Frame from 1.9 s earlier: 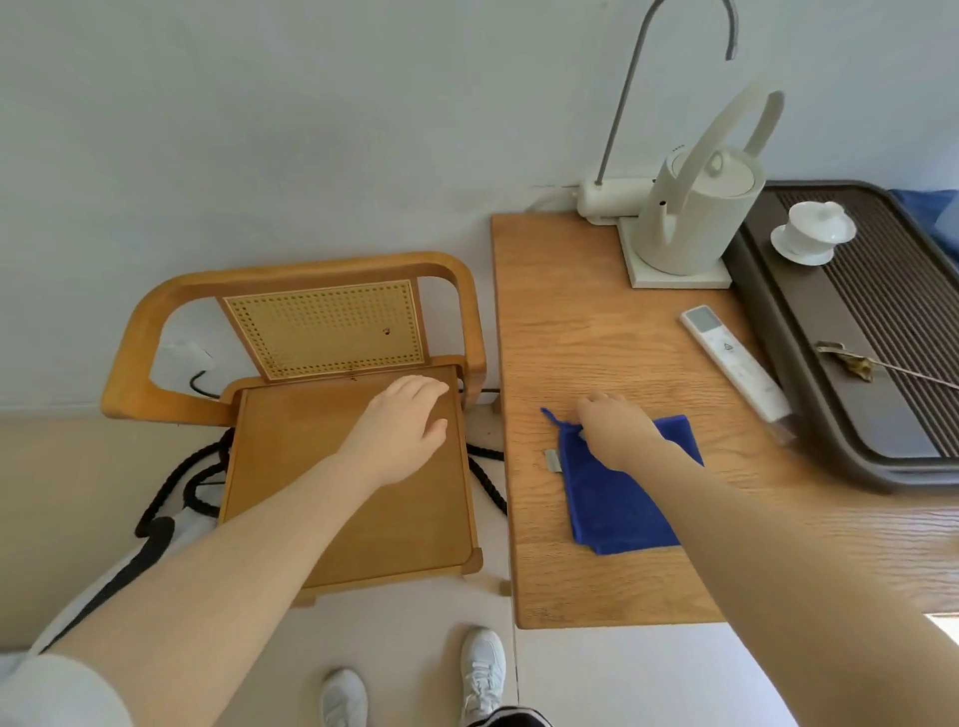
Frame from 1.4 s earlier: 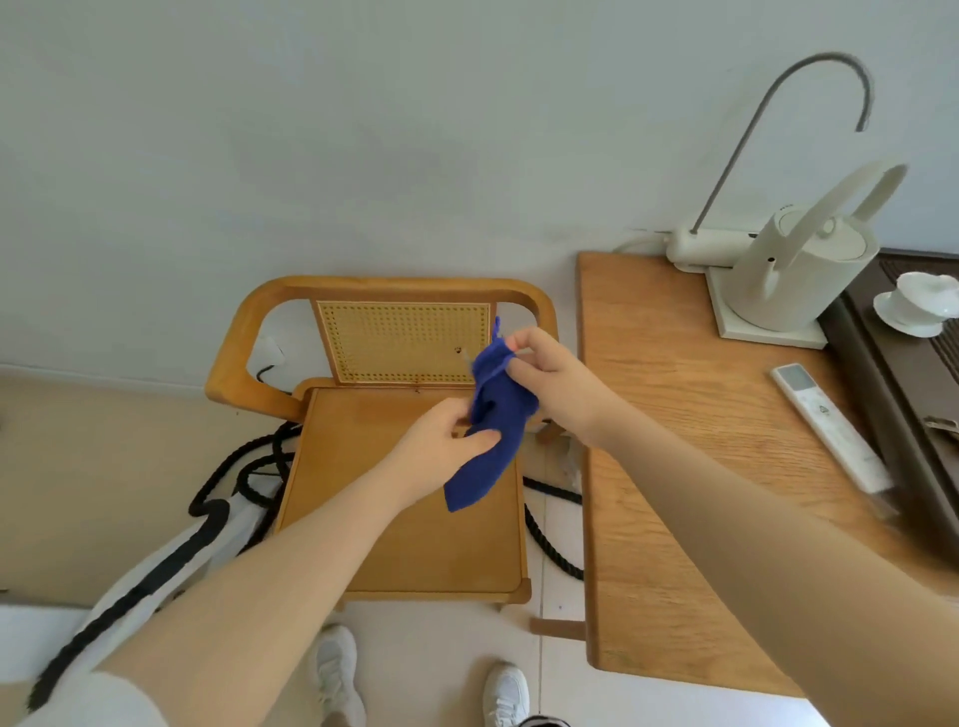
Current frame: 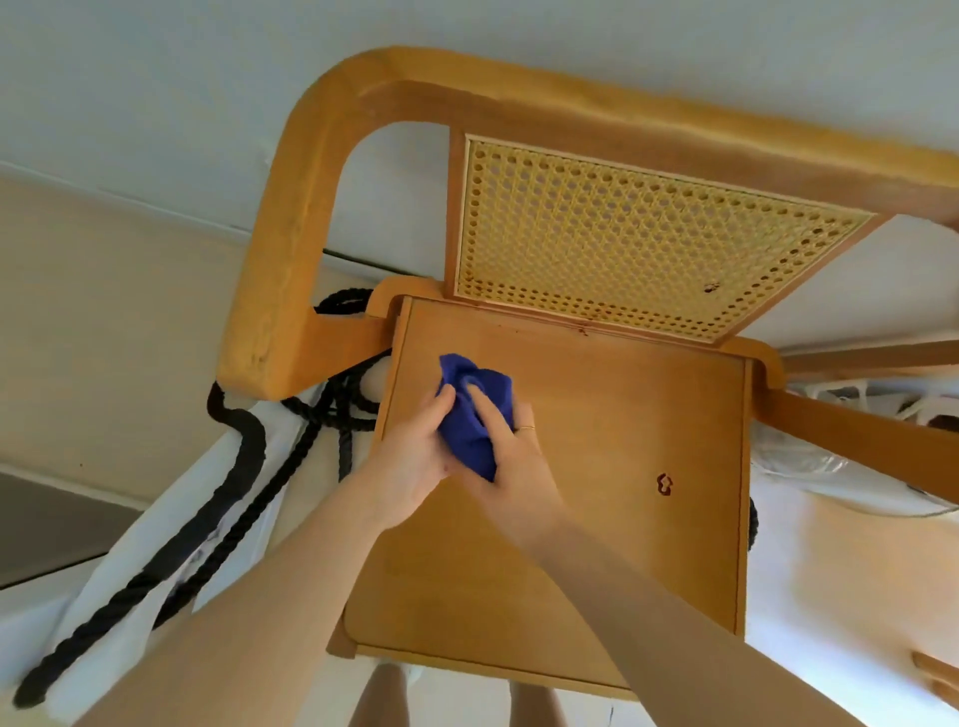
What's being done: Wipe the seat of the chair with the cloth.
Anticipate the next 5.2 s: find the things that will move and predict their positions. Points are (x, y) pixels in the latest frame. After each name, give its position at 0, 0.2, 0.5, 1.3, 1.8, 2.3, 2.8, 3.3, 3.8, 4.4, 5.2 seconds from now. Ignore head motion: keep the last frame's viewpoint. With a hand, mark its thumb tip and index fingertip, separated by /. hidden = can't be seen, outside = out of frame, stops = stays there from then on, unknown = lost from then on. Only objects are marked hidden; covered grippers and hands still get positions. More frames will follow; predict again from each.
blue cloth: (472, 412) (491, 397) (413, 369) (432, 318) (452, 324) (472, 335) (490, 355) (553, 345) (575, 344) (551, 341) (589, 348)
left hand: (457, 388)/(488, 379) (429, 395)/(426, 377) (430, 437)/(384, 364) (425, 435)/(378, 357) (424, 436)/(377, 357) (426, 438)/(383, 351) (479, 461)/(414, 365) (480, 461)/(415, 368) (479, 461)/(414, 367) (481, 460)/(416, 366) (490, 460)/(456, 376)
right hand: (454, 455)/(461, 378) (503, 428)/(482, 371) (441, 385)/(407, 348) (460, 340)/(435, 299) (475, 353)/(454, 307) (492, 365)/(471, 318) (510, 383)/(486, 337) (577, 372)/(547, 327) (589, 371)/(573, 326) (563, 370)/(553, 325) (578, 374)/(585, 332)

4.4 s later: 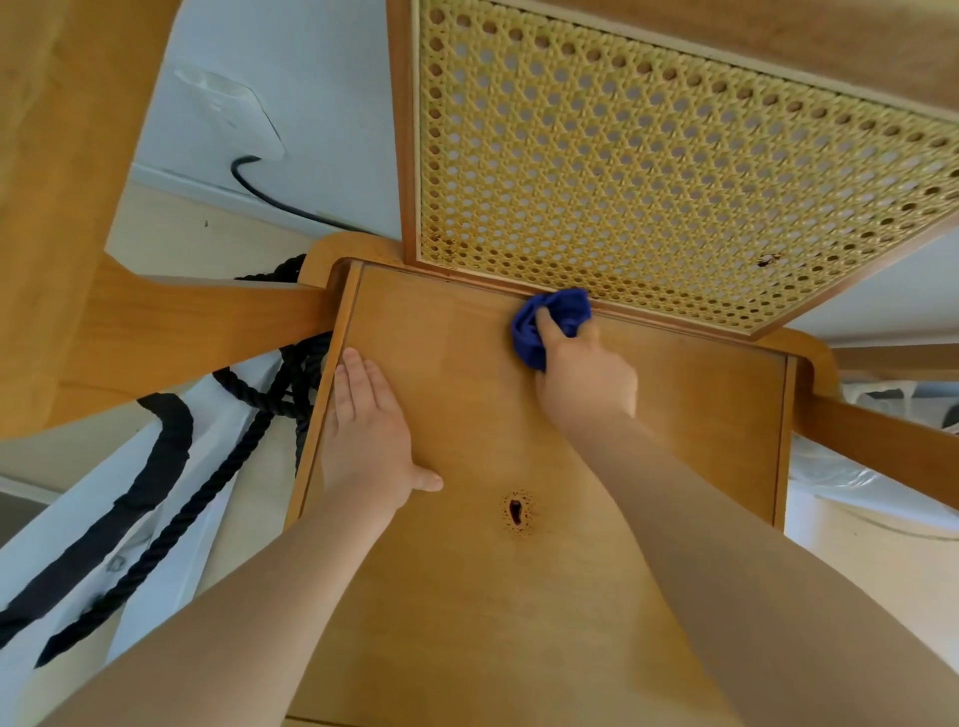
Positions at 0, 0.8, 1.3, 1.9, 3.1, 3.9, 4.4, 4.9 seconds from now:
blue cloth: (545, 325) (594, 336) (553, 348) (603, 357) (667, 395) (701, 408) (739, 409) (775, 397)
left hand: (447, 477)/(364, 352) (458, 477)/(417, 366) (457, 481)/(417, 367) (457, 479)/(419, 367) (602, 457)/(558, 364) (590, 467)/(554, 368) stops
right hand: (559, 363)/(548, 304) (577, 369)/(589, 314) (547, 386)/(549, 325) (611, 389)/(598, 332) (657, 428)/(653, 368) (696, 444)/(691, 384) (745, 452)/(740, 387) (773, 437)/(778, 375)

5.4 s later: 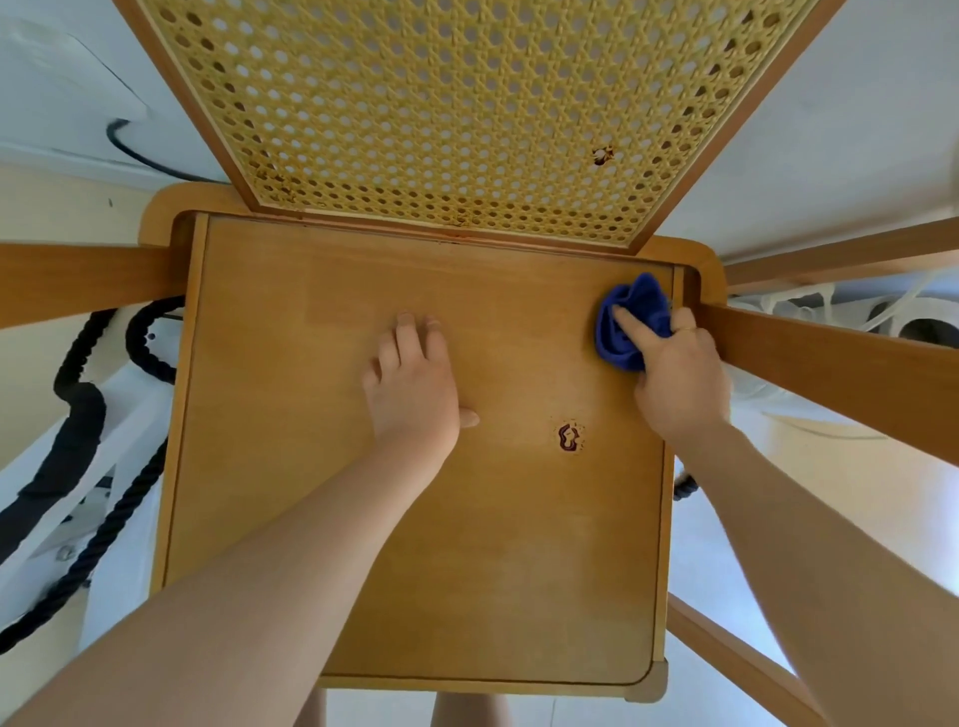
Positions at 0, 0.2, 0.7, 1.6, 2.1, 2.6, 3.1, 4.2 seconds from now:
blue cloth: (631, 321) (608, 371) (568, 409) (540, 396) (518, 402) (511, 378) (523, 335) (435, 368)
left hand: (477, 402)/(426, 306) (478, 399)/(429, 307) (436, 499)/(360, 364) (407, 522)/(374, 372) (409, 522)/(374, 371) (412, 521)/(376, 371) (410, 520)/(374, 371) (328, 496)/(299, 365)
right hand: (656, 360)/(622, 298) (603, 417)/(597, 357) (567, 434)/(551, 400) (537, 435)/(527, 388) (522, 443)/(504, 393) (522, 407)/(498, 361) (518, 362)/(509, 321) (443, 399)/(424, 353)

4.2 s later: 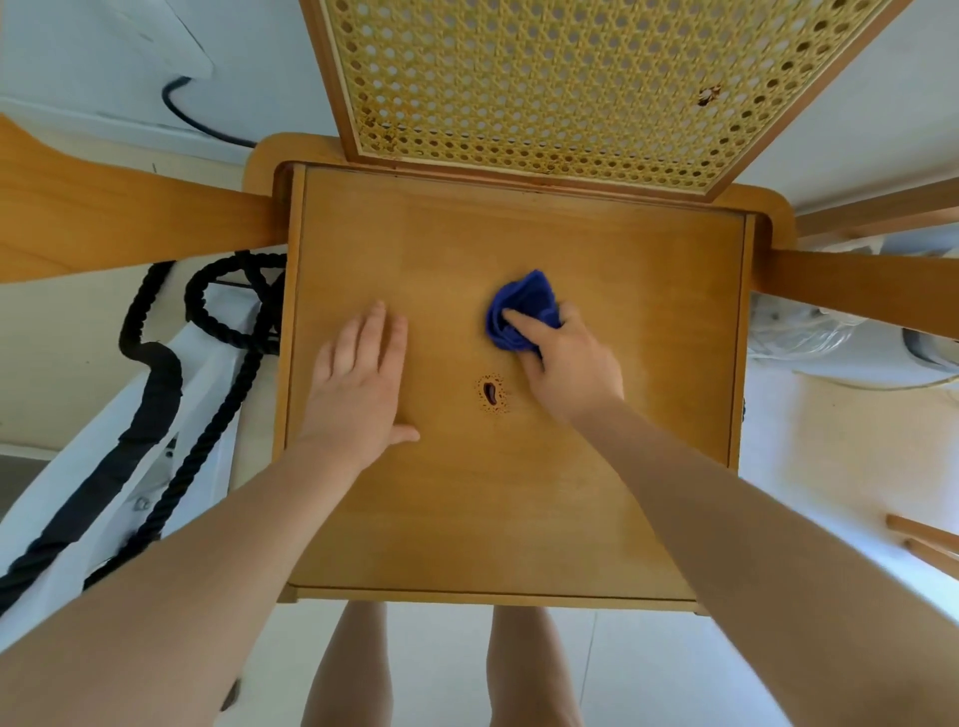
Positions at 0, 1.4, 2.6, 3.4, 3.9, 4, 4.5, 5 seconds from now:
blue cloth: (521, 312) (521, 285) (435, 348) (424, 232) (337, 242) (303, 323) (306, 356) (364, 373)
left hand: (426, 431)/(400, 307) (419, 429)/(355, 304) (368, 413)/(302, 306) (343, 396)/(272, 299) (286, 371)/(251, 291) (284, 371)/(244, 295) (279, 384)/(275, 310) (344, 446)/(306, 315)
right hand: (530, 341)/(509, 299) (519, 307)/(500, 276) (434, 401)/(414, 343) (413, 265)/(410, 224) (332, 274)/(323, 238) (299, 364)/(280, 330) (318, 436)/(296, 386) (360, 407)/(342, 356)

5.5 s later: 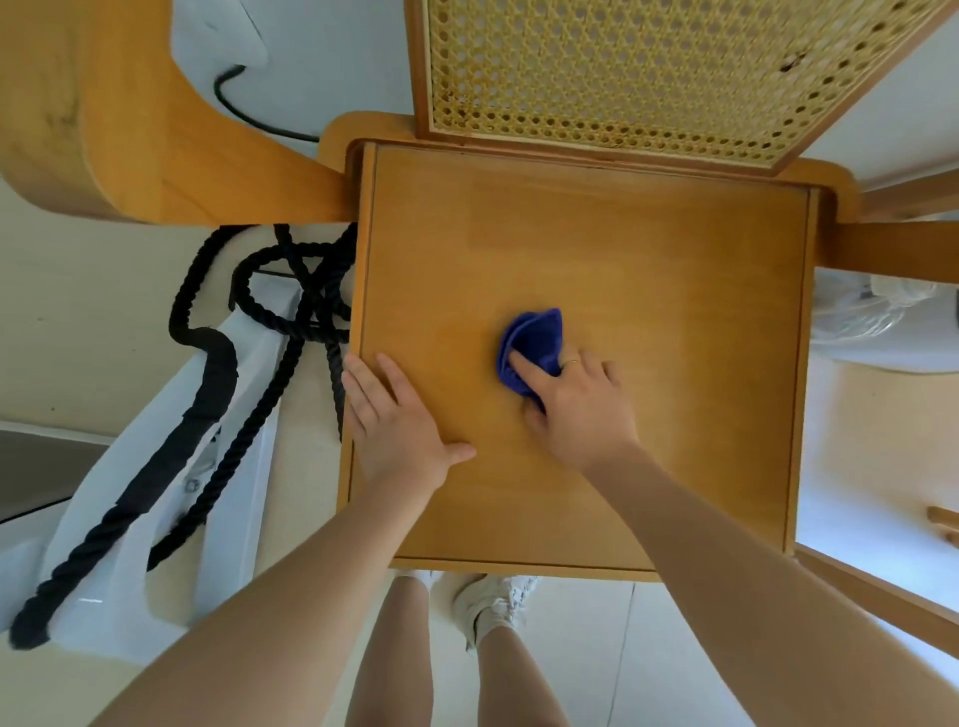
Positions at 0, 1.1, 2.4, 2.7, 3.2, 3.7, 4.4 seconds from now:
blue cloth: (530, 352) (562, 354) (422, 451) (477, 441) (555, 426) (585, 373) (577, 408)
left hand: (482, 439)/(374, 348) (392, 404)/(363, 346) (345, 469)/(368, 394) (377, 506)/(388, 392) (397, 534)/(386, 408) (460, 517)/(446, 383) (498, 475)/(506, 351)
right hand: (531, 412)/(518, 357) (551, 386)/(551, 335) (416, 525)/(406, 470) (498, 516)/(471, 467) (569, 467)/(537, 418) (590, 408)/(576, 359) (578, 461)/(562, 407)

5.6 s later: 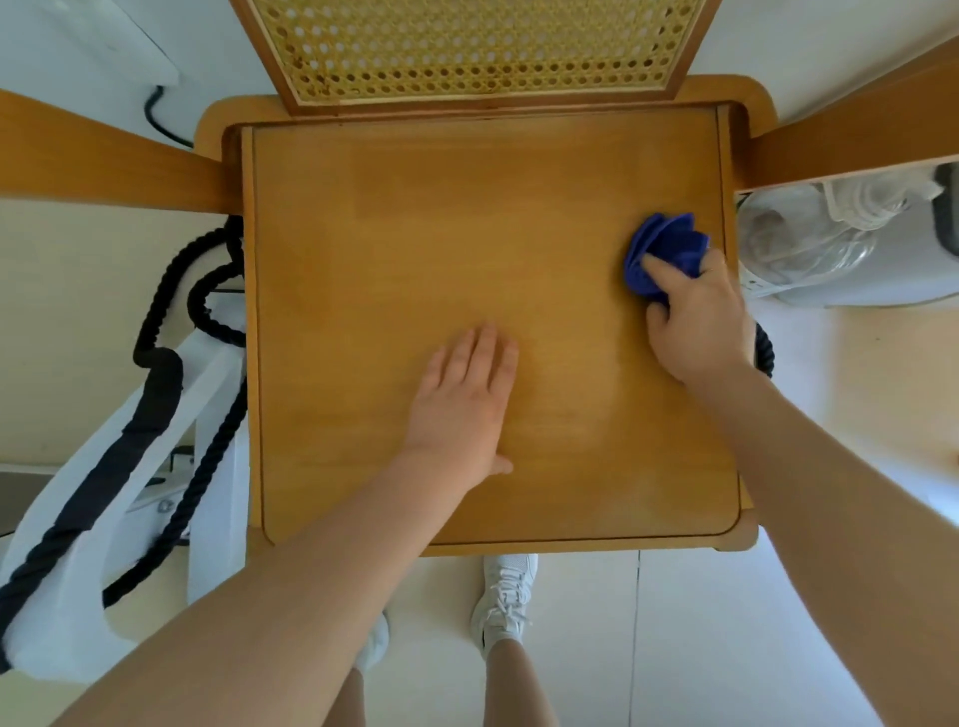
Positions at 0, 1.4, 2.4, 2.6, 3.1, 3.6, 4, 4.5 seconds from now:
blue cloth: (664, 256) (651, 433) (549, 496) (675, 478) (550, 476) (585, 429) (549, 439) (480, 298)
left hand: (517, 451)/(508, 327) (505, 457)/(507, 340) (459, 529)/(466, 417) (456, 528)/(468, 417) (453, 524)/(466, 416) (459, 525)/(466, 419) (402, 479)/(382, 409) (356, 223)/(377, 231)
right hand: (656, 301)/(647, 250) (634, 485)/(623, 432) (544, 541)/(531, 482) (666, 499)/(659, 443) (560, 562)/(541, 499) (567, 466)/(574, 413) (547, 425)/(528, 395) (569, 243)/(512, 241)

